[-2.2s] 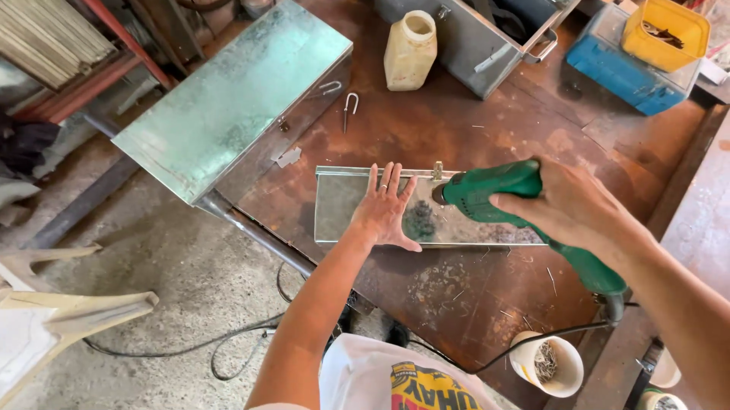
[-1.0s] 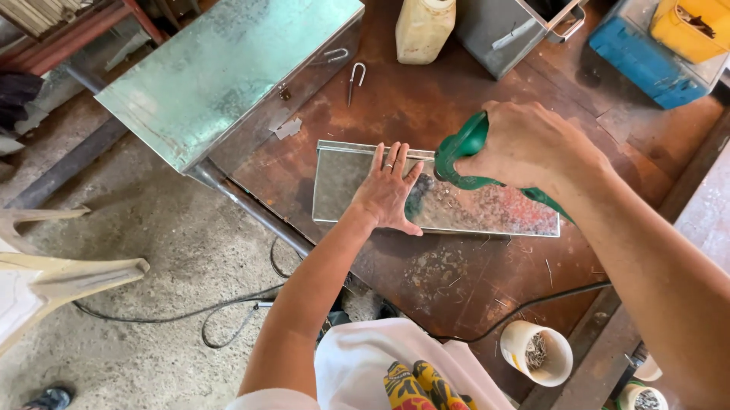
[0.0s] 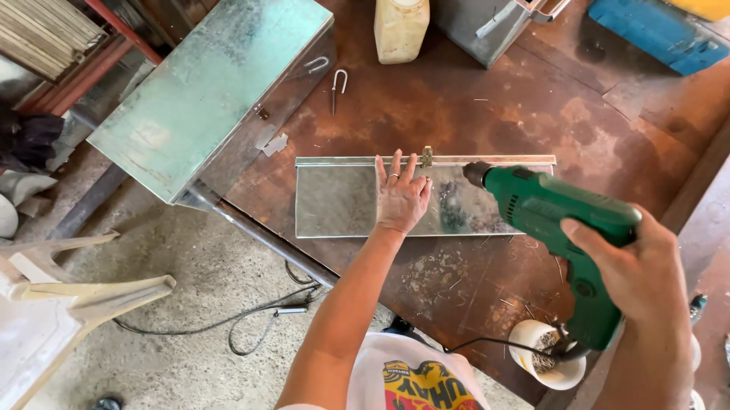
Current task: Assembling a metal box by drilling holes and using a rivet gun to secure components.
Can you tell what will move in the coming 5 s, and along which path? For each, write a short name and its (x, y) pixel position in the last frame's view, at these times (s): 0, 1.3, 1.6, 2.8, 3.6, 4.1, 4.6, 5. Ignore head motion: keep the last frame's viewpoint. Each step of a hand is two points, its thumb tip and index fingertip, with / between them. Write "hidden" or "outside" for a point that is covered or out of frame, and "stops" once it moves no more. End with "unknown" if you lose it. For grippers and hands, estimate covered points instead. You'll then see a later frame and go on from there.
green electric drill: (559, 216) (532, 191) (502, 178) (466, 162) (469, 153) (431, 153) (455, 152) (667, 185)
left hand: (428, 181)/(420, 183) (427, 184)/(426, 178) (430, 232)/(417, 158) (412, 245)/(407, 159) (416, 239)/(405, 160) (416, 237)/(401, 160) (416, 236)/(405, 156) (409, 236)/(397, 156)
right hand: (572, 231)/(590, 217) (522, 205)/(552, 190) (496, 188)/(533, 177) (465, 185)/(494, 158) (472, 171)/(503, 163) (447, 174)/(473, 155) (456, 171)/(494, 154) outside

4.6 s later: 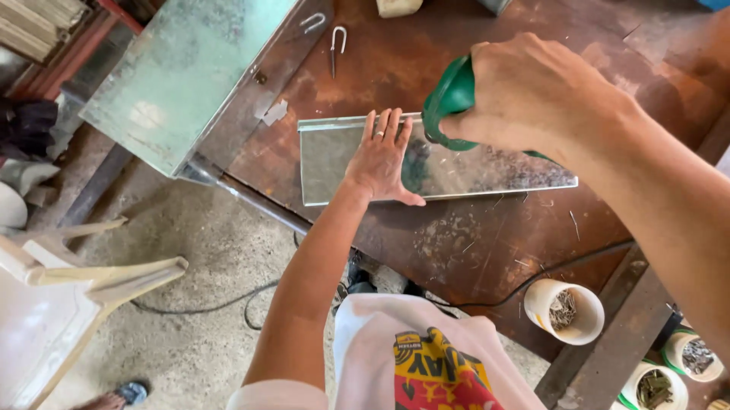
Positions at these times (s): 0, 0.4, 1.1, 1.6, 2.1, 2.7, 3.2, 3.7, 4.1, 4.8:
green electric drill: (454, 105) (695, 124) (587, 188) (594, 197) stops
galvanized metal box with latch: (433, 161) (419, 156) (419, 148) (422, 159) stops
teal hand rivet gun: hidden (696, 289) (696, 289) (689, 282) (707, 296) outside (687, 315) (685, 360) (682, 341) (640, 314)
left hand: (421, 200)/(403, 117) (413, 201)/(395, 117) (401, 202)/(399, 115) (554, 305)/(545, 305) (559, 311)/(552, 313) (574, 266)/(583, 275) (552, 310)/(555, 308) (546, 323)/(540, 326) (564, 323)/(561, 324) (575, 263)/(574, 269)
right hand: (455, 125)/(497, 103) outside (586, 207)/(580, 225) (694, 273)/(687, 285) (728, 285)/(708, 287) outside (686, 343)/(687, 304) (688, 384)/(689, 345) (685, 371)/(681, 327) (643, 348)/(639, 289)

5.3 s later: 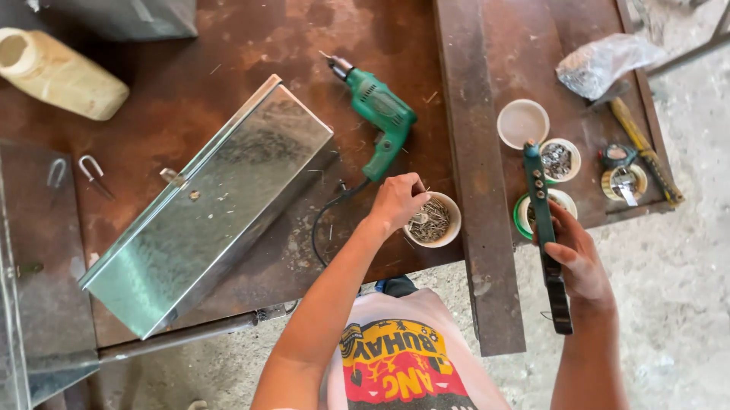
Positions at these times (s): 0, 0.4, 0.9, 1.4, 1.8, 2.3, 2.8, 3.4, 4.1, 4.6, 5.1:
teal hand rivet gun: (544, 222) (542, 256) (520, 243) (443, 246) (322, 264) (243, 290) outside (197, 261) (195, 270) (192, 261) (190, 262)
small blind rivet: hidden hidden hidden (382, 204) (282, 222) (228, 251) (146, 296) hidden hidden hidden hidden
left hand: (424, 198)/(420, 199) (430, 199)/(428, 200) (418, 227)/(419, 231) (371, 216)/(375, 215) (274, 240)/(275, 237) (213, 284)/(221, 287) (120, 312)/(137, 301) (253, 260)/(297, 255) (256, 255)/(305, 252) (269, 250)/(316, 237) (244, 256)/(312, 240)
right hand: (552, 251)/(539, 202) (533, 278)/(545, 241) (508, 268)/(522, 223) (447, 285)/(446, 216) (373, 283)/(348, 210) (348, 287)/(291, 216) (212, 366)/(215, 363) (230, 210)/(257, 205) (253, 234)/(276, 220) (246, 229)/(265, 218) (245, 234)/(272, 210)

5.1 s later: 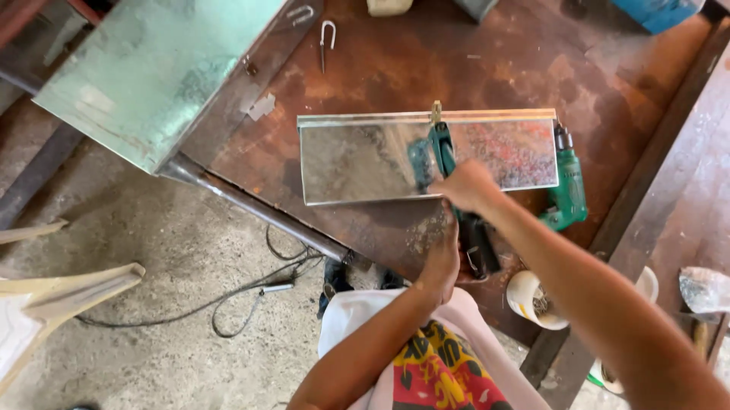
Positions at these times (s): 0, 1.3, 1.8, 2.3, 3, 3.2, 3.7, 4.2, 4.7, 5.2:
galvanized metal box with latch: (428, 157) (421, 155) (418, 148) (422, 148) (423, 150) (429, 146) (456, 195) (440, 172) (439, 193) (403, 133)
teal hand rivet gun: (454, 182) (573, 220) (644, 227) (678, 222) hidden hidden hidden hidden hidden hidden
left hand: (449, 210)/(469, 241) (424, 151)/(403, 135) (419, 166)/(410, 126) (399, 201)/(412, 122) (396, 196)/(407, 126) (394, 193)/(411, 127) (325, 158)/(316, 187) (306, 176)/(294, 195) (303, 209)/(311, 237) (226, 223)/(234, 218)
right hand: (426, 194)/(449, 195) (558, 226)/(555, 235) (628, 226)/(630, 238) (471, 161)/(492, 104) (431, 195)/(413, 110) (433, 190)/(417, 108) (439, 236)/(446, 163) (544, 132)/(533, 143) (537, 161)/(528, 156) (545, 97)/(543, 98)

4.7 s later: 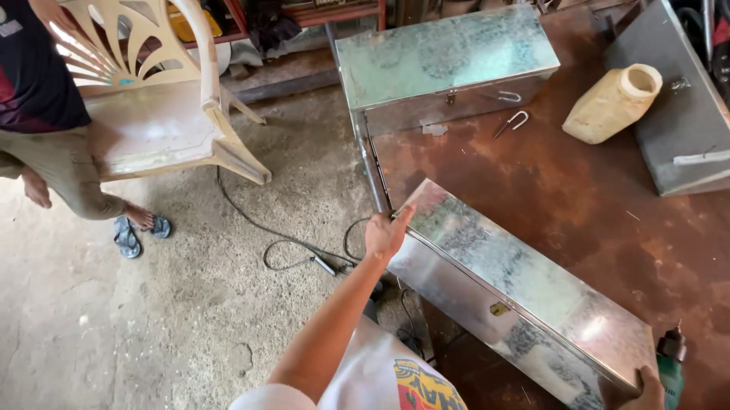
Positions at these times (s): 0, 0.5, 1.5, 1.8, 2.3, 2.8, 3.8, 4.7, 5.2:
galvanized metal box with latch: (519, 296) (525, 201) (454, 21) (455, 28) (457, 29) (442, 29) (457, 19) (470, 39) (501, 16)
galvanized metal box with latch: (447, 63) (447, 63) (447, 63) (447, 63) (447, 63) (447, 63) (447, 63) (478, 83) (490, 78)
left hand: (411, 207)/(397, 233) (365, 169)/(368, 176) (437, 38)/(428, 46) (444, 74)/(465, 27) (448, 66)/(466, 27) (449, 65)/(461, 26) (328, 33)/(341, 57) (351, 105)/(357, 108) (369, 72)/(379, 79)
right hand: (646, 365)/(640, 357) (695, 297)/(691, 297) (493, 72)/(487, 78) (466, 83)/(461, 89) (453, 79)/(455, 67) (443, 115)/(443, 110) (542, 217)/(535, 222) (618, 28)/(583, 48) (628, 38)/(606, 51)

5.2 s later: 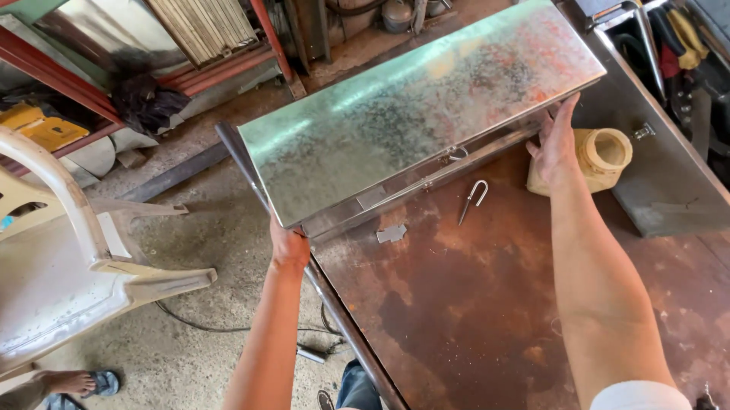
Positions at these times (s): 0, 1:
galvanized metal box with latch: (420, 114) (352, 153)
galvanized metal box with latch: (428, 184) (415, 200)
left hand: (275, 200)/(292, 192) (276, 289)/(268, 288)
right hand: (580, 96)/(552, 95) (569, 393)/(566, 388)

